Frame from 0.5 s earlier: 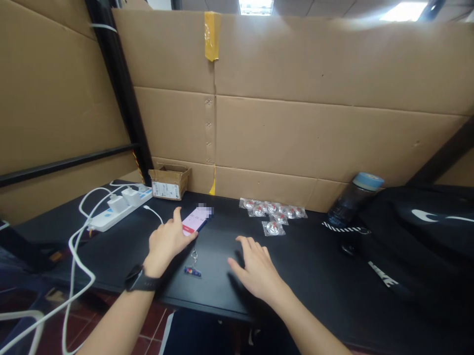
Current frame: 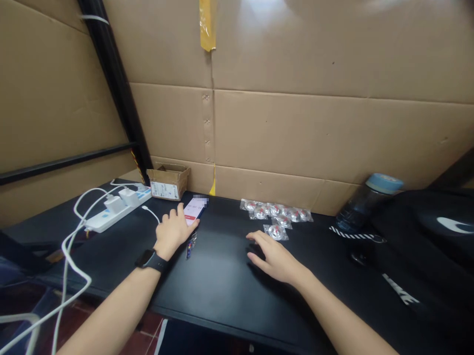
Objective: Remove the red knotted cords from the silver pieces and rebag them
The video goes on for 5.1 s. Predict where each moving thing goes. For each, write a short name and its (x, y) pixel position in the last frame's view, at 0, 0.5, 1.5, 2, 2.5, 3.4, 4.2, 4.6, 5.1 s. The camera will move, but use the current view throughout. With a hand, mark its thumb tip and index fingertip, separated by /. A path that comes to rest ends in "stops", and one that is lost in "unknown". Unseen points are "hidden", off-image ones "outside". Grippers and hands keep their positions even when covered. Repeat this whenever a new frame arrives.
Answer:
clear plastic bag: (276, 233) (276, 233) (276, 233) (272, 233) (273, 234) (272, 237) (276, 233) (273, 224) (255, 205)
silver pieces with red cord: (276, 233) (276, 233) (273, 234) (272, 234) (274, 236) (273, 238) (266, 260) stops
left hand: (196, 219)/(182, 205) (198, 220)/(184, 205) (235, 262)/(239, 245) unknown
right hand: (253, 257)/(247, 241) (255, 262)/(249, 245) (266, 247)/(262, 241) (281, 233)/(278, 230) (285, 242)/(277, 229) (278, 228)/(274, 233) (287, 224)/(285, 215) (283, 226)/(287, 212) (284, 225)/(287, 212)

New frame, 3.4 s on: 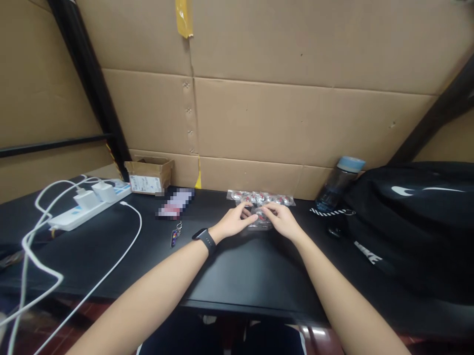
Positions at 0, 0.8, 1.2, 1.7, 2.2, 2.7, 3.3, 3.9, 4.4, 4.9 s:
clear plastic bag: (258, 219) (261, 212) (258, 205) (241, 189) (203, 188) stops
clear plastic bag: (245, 202) (245, 202) (245, 202) (245, 202) (245, 202) (245, 202) (242, 205) (233, 199) (252, 215) (255, 220)
silver pieces with red cord: (258, 218) (253, 237) stops
silver pieces with red cord: (245, 202) (245, 202) (245, 202) (245, 202) (245, 202) (245, 202) (242, 205) (247, 209) (252, 213) (255, 215)
left hand: (257, 221)/(255, 207) (255, 208)/(257, 213) (248, 213)/(253, 200) (240, 200)/(244, 201) (226, 203)/(232, 194) (240, 212)/(239, 204) (245, 212)/(245, 201) (230, 205)/(234, 202) (254, 222)/(257, 213) (256, 217)/(255, 212)
right hand: (263, 208)/(260, 214) (271, 201)/(269, 195) (268, 205)/(271, 194) (268, 204)/(271, 194) (264, 210)/(264, 202) (264, 212)/(262, 206) (263, 213)/(261, 211) (262, 215)/(261, 213) (260, 214)/(257, 210) (262, 211)/(262, 213)

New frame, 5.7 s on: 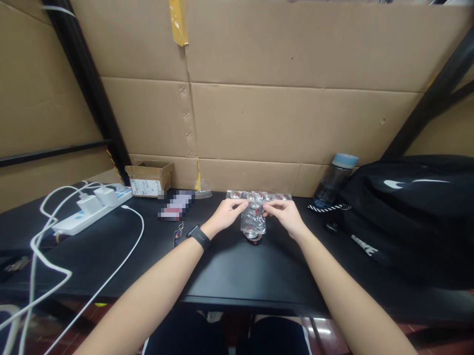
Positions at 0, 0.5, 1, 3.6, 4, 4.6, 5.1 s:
clear plastic bag: (253, 219) (256, 213) (254, 211) (206, 192) stops
clear plastic bag: hidden hidden hidden (263, 205) (261, 206) (250, 215) (249, 222)
silver pieces with red cord: (255, 212) (254, 229) (246, 229) stops
silver pieces with red cord: hidden hidden hidden (268, 203) (268, 203) (249, 208) (249, 211)
left hand: (249, 204)/(254, 203) (251, 209)/(253, 201) (243, 200)/(241, 192) unknown
right hand: (263, 207)/(262, 208) (265, 203)/(264, 204) (262, 206)/(263, 204) (267, 211)/(263, 202) (261, 209)/(263, 207) (253, 209)/(252, 212) (257, 204)/(254, 207)

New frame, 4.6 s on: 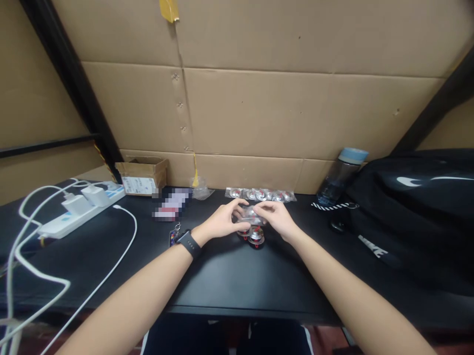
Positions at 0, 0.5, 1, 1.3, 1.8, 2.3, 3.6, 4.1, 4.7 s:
clear plastic bag: (250, 215) (250, 222) (250, 211) (253, 199) (224, 184) (204, 185) (206, 191) (206, 191) hidden
clear plastic bag: hidden hidden hidden hidden hidden (265, 196) (253, 217) (259, 199) (211, 183)
silver pieces with red cord: (250, 214) (250, 217) (234, 228) stops
left hand: (250, 223)/(249, 206) (251, 214)/(251, 217) (244, 203)/(250, 204) (242, 207)/(238, 197) (227, 196)/(230, 195) (217, 197)/(215, 192) (173, 196)/(180, 190) (177, 193)/(179, 188) (173, 198)/(181, 191)
right hand: (253, 209)/(252, 212) (258, 203)/(255, 206) (254, 213)/(254, 198) (259, 205)/(264, 197) (259, 203)/(259, 198) (261, 202)/(255, 193) (259, 203)/(260, 206) (275, 185)/(274, 189) (215, 170)/(216, 170)

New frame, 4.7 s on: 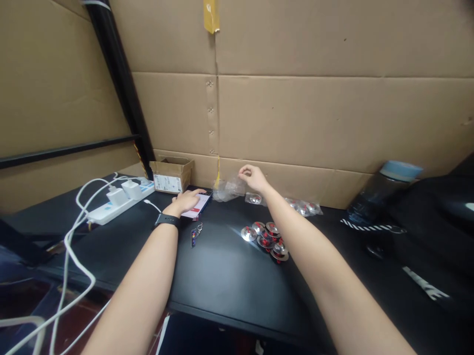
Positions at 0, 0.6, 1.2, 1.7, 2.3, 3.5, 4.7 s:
clear plastic bag: (233, 187) (224, 194) (224, 194) (224, 194) (224, 194) (224, 194) hidden
clear plastic bag: (253, 198) (253, 199) (257, 204) (271, 220) (275, 219) (276, 210) (228, 188)
silver pieces with red cord: (254, 198) (254, 199) (261, 210) (270, 224) (271, 233) stops
left hand: (195, 198)/(203, 191) (194, 194)/(198, 188) (249, 207)/(255, 197) (267, 220)/(267, 221) (265, 213)/(271, 211) (277, 236)/(288, 226) (235, 205)/(239, 196)
right hand: (238, 175)/(239, 175) (260, 204)/(257, 196) (264, 197)/(258, 196) (278, 214)/(274, 207) (285, 209)/(277, 206) (281, 209)/(280, 202) (282, 215)/(275, 203)

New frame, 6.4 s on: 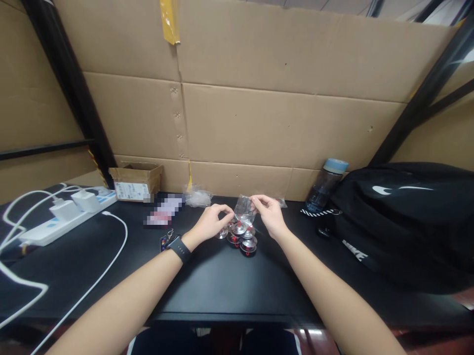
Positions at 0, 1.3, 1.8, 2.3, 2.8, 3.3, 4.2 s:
clear plastic bag: (244, 211) (201, 194) (198, 199) (198, 199) (198, 199) hidden hidden
clear plastic bag: hidden (261, 202) (250, 208) (245, 212) (248, 209) (209, 200) (197, 198)
silver pieces with red cord: hidden (259, 201) (250, 208) (243, 221) (239, 229) stops
left hand: (233, 215)/(233, 218) (206, 208)/(207, 204) (235, 212)/(239, 205) (236, 215)/(237, 219) (238, 220)/(247, 218) (213, 211)/(215, 214) (223, 204)/(226, 199)
right hand: (253, 198)/(249, 201) (271, 213)/(265, 204) (250, 205)/(251, 207) (253, 200)/(251, 205) (254, 199)/(254, 197) (262, 211)/(259, 201) (259, 200)/(255, 202)

